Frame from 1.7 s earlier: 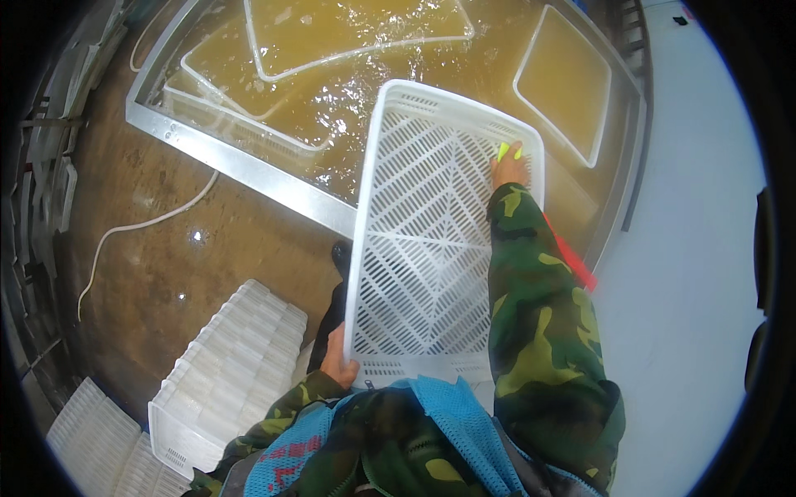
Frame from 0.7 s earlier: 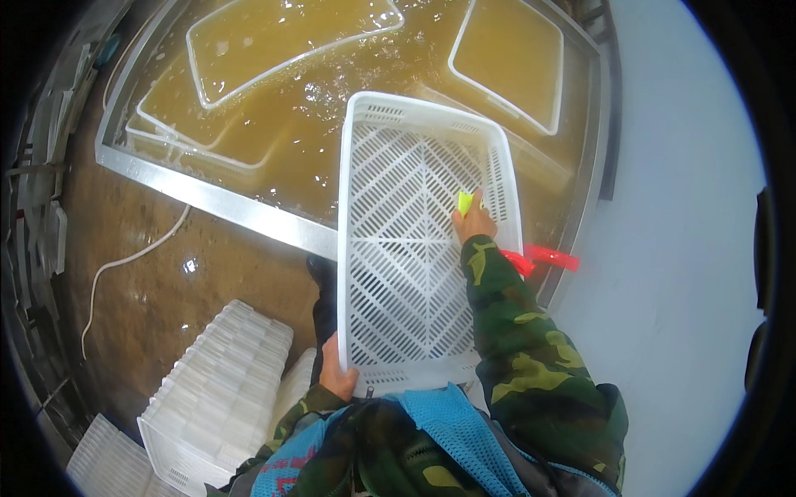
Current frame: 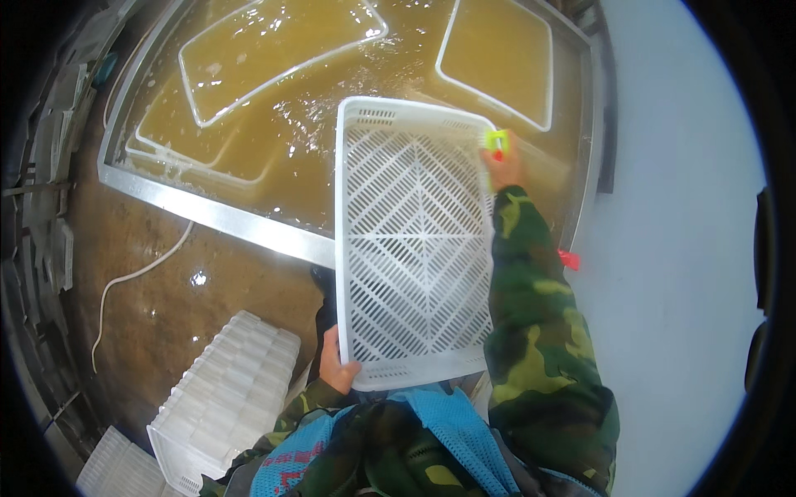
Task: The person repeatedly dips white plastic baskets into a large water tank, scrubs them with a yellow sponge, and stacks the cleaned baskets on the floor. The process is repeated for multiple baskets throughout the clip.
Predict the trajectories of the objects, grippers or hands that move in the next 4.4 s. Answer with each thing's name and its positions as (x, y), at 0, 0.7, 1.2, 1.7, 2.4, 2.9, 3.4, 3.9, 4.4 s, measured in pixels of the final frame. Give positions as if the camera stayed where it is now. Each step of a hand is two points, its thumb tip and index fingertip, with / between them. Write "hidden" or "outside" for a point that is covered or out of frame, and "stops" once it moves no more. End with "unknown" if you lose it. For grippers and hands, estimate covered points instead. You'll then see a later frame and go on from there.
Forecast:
white slotted plastic basket: (422, 239) (468, 302) (516, 334) (346, 493) outside outside outside outside outside
yellow sponge with red strap: (498, 142) (539, 245) stops
left hand: (354, 361)/(348, 323) (360, 364)/(346, 319) (571, 450)/(595, 394) outside outside outside outside outside outside
right hand: (494, 156)/(517, 138) (522, 303)/(519, 284) (426, 292)/(419, 279) (395, 302)/(386, 284) (143, 442)/(119, 442) (146, 479)/(138, 481) (156, 489)/(143, 481) (216, 345)/(222, 338) (281, 308)/(284, 306)

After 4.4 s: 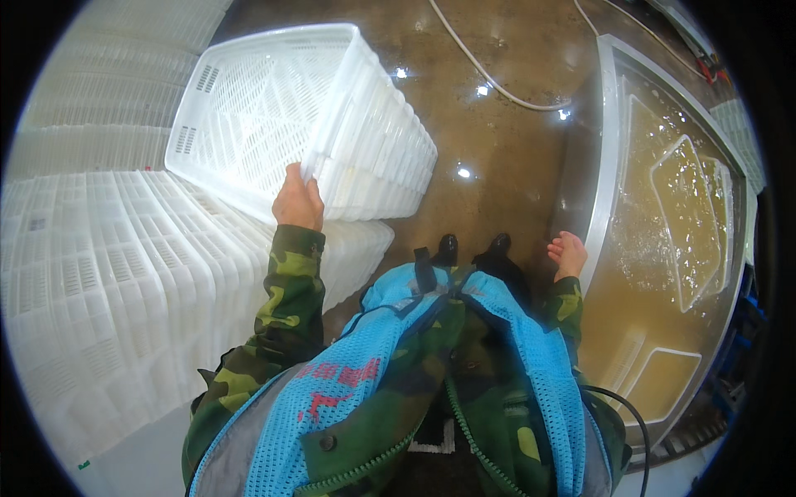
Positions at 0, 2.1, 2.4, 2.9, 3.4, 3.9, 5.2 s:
white slotted plastic basket: (264, 114) hidden hidden hidden (298, 32) stops
yellow sponge with red strap: (522, 396) (522, 396) (522, 396) (573, 412) (689, 287) (666, 265) (606, 377)
white slotted plastic basket: (687, 221) (720, 279) (708, 283) (712, 270) (734, 223) (723, 189) (741, 308)
left hand: (311, 180)/(303, 164) (651, 187)/(630, 186) (626, 199)/(618, 189) (622, 196)/(620, 186) (623, 212)/(622, 198) (628, 217)/(617, 195) (690, 269)/(703, 242)
right hand: (567, 234)/(563, 233) (646, 258)/(650, 258) (636, 351)/(639, 350) (592, 401)/(589, 409) (694, 289)/(694, 289) (675, 267)/(676, 271) (612, 368)/(616, 378)

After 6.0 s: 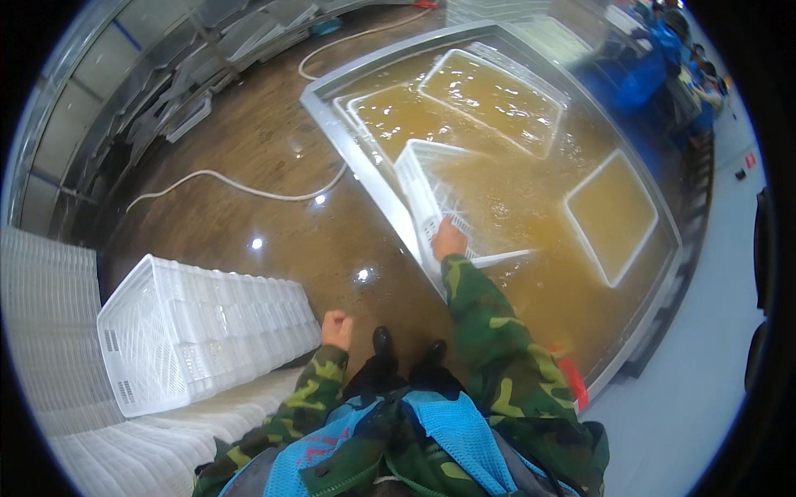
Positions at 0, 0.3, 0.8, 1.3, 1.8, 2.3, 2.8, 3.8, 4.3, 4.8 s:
white slotted plastic basket: (458, 205) (430, 167) (433, 163) (488, 187) (641, 249) (678, 329) (630, 406) (102, 277) (123, 327) (115, 339)
left hand: (352, 318)/(346, 315) (320, 375)/(319, 376) (329, 388)/(328, 388) (350, 341)/(350, 341) (379, 325)/(378, 324) (394, 326)/(391, 324) (405, 338)/(401, 335) (273, 352)/(275, 353) (180, 399)/(162, 410) (176, 366)/(166, 371)
right hand: (441, 234)/(449, 225) (428, 189)/(437, 184) (438, 180)/(444, 178) (531, 233)/(532, 224) (639, 305)/(637, 290) (628, 418)/(628, 395) (601, 459)/(594, 446) (159, 219)/(148, 202) (153, 240)/(137, 240) (160, 245)/(147, 245)

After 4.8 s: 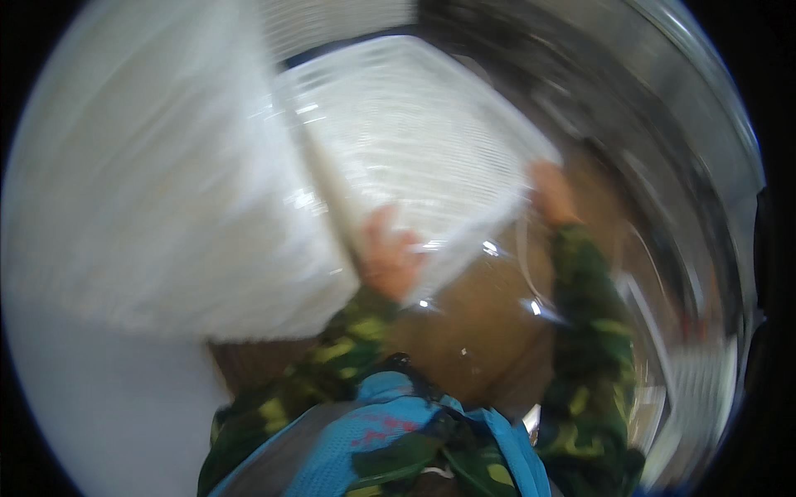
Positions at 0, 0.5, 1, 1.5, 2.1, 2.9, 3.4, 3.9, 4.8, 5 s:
white slotted plastic basket: (417, 147) (363, 170) stops
white slotted plastic basket: outside outside outside outside (567, 491) (555, 491) (555, 488) (565, 489) (640, 484) (685, 462)
left hand: (413, 254)/(407, 245) (372, 322)/(361, 304) (507, 401)/(521, 388) (498, 408)/(508, 397) (522, 402)/(535, 394) (501, 393)/(511, 384) (510, 401)/(517, 390) (514, 390)/(521, 380) (539, 375)/(544, 366) (535, 366)/(540, 355)
right hand: (523, 192)/(522, 175) (507, 292)/(523, 277) (556, 473)/(559, 481) (548, 479)/(552, 480) (531, 483)/(539, 488) (518, 469)/(523, 471) (511, 469)/(514, 471) (534, 480)/(541, 484) outside unknown

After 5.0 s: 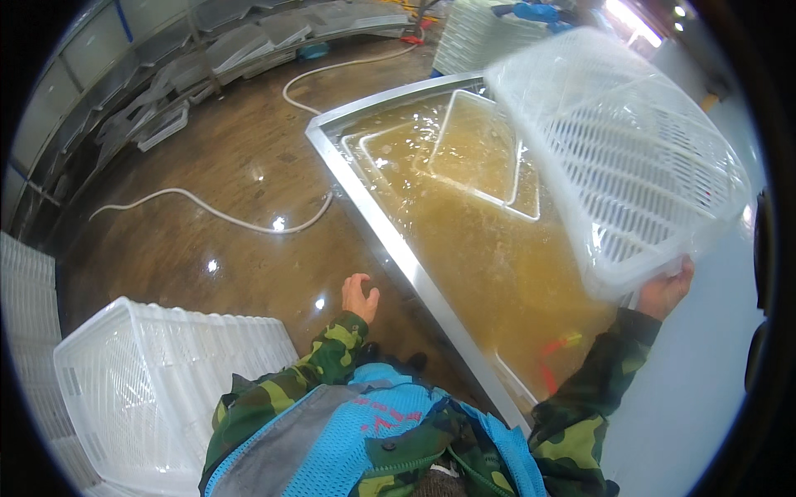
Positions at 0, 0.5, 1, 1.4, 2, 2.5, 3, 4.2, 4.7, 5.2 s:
white slotted plastic basket: (619, 162) (396, 175) (439, 202) (307, 486) outside outside stops
white slotted plastic basket: hidden (571, 269) (571, 269) (571, 269) (571, 269) (571, 269) (571, 269) (566, 257) (562, 268) (562, 243)
left hand: (372, 290)/(365, 279) (324, 318)/(313, 310) (347, 381)/(336, 379) (346, 407)/(334, 407) (323, 457)/(315, 460) (323, 431)/(315, 430) (404, 334)/(391, 328) (440, 260)/(419, 276) (437, 263)/(416, 278) (435, 264)/(414, 277)
right hand: (683, 257)/(676, 241) (468, 226)/(457, 220) (468, 210)/(467, 196) (428, 282)/(419, 213) (181, 403)/(166, 416) (226, 394)/(176, 400) (492, 328)/(498, 313) (558, 308)/(555, 303) (534, 321)/(537, 306) (544, 293)/(543, 291)

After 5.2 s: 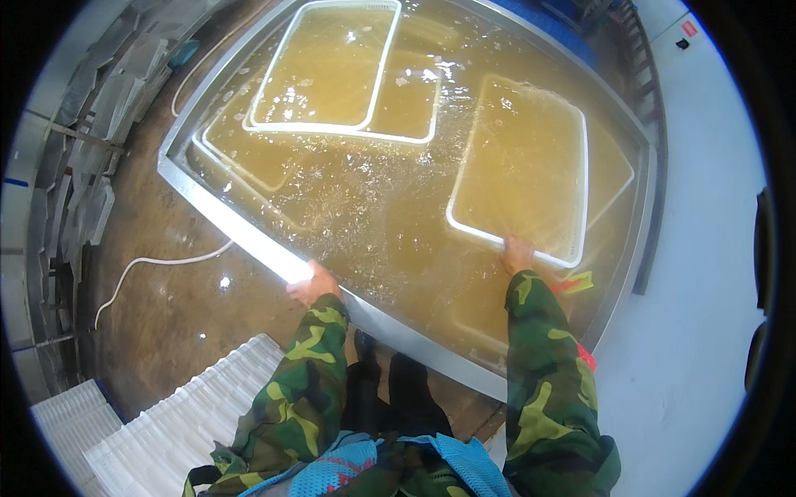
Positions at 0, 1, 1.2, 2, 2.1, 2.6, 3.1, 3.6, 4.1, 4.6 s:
white slotted plastic basket: (520, 171) (512, 200) (511, 212) hidden hidden (153, 277) hidden hidden hidden hidden
left hand: (311, 264)/(293, 286) (315, 261)/(302, 279) (305, 273)/(292, 279) (319, 387)/(316, 388) (310, 392)/(312, 396) (324, 441)/(333, 446) (319, 432)/(327, 435) (323, 443)/(329, 445) (327, 446)/(332, 446) (304, 432)/(306, 433)
right hand: (507, 248)/(506, 244) (498, 250)/(503, 234) (527, 215)/(532, 196) unknown

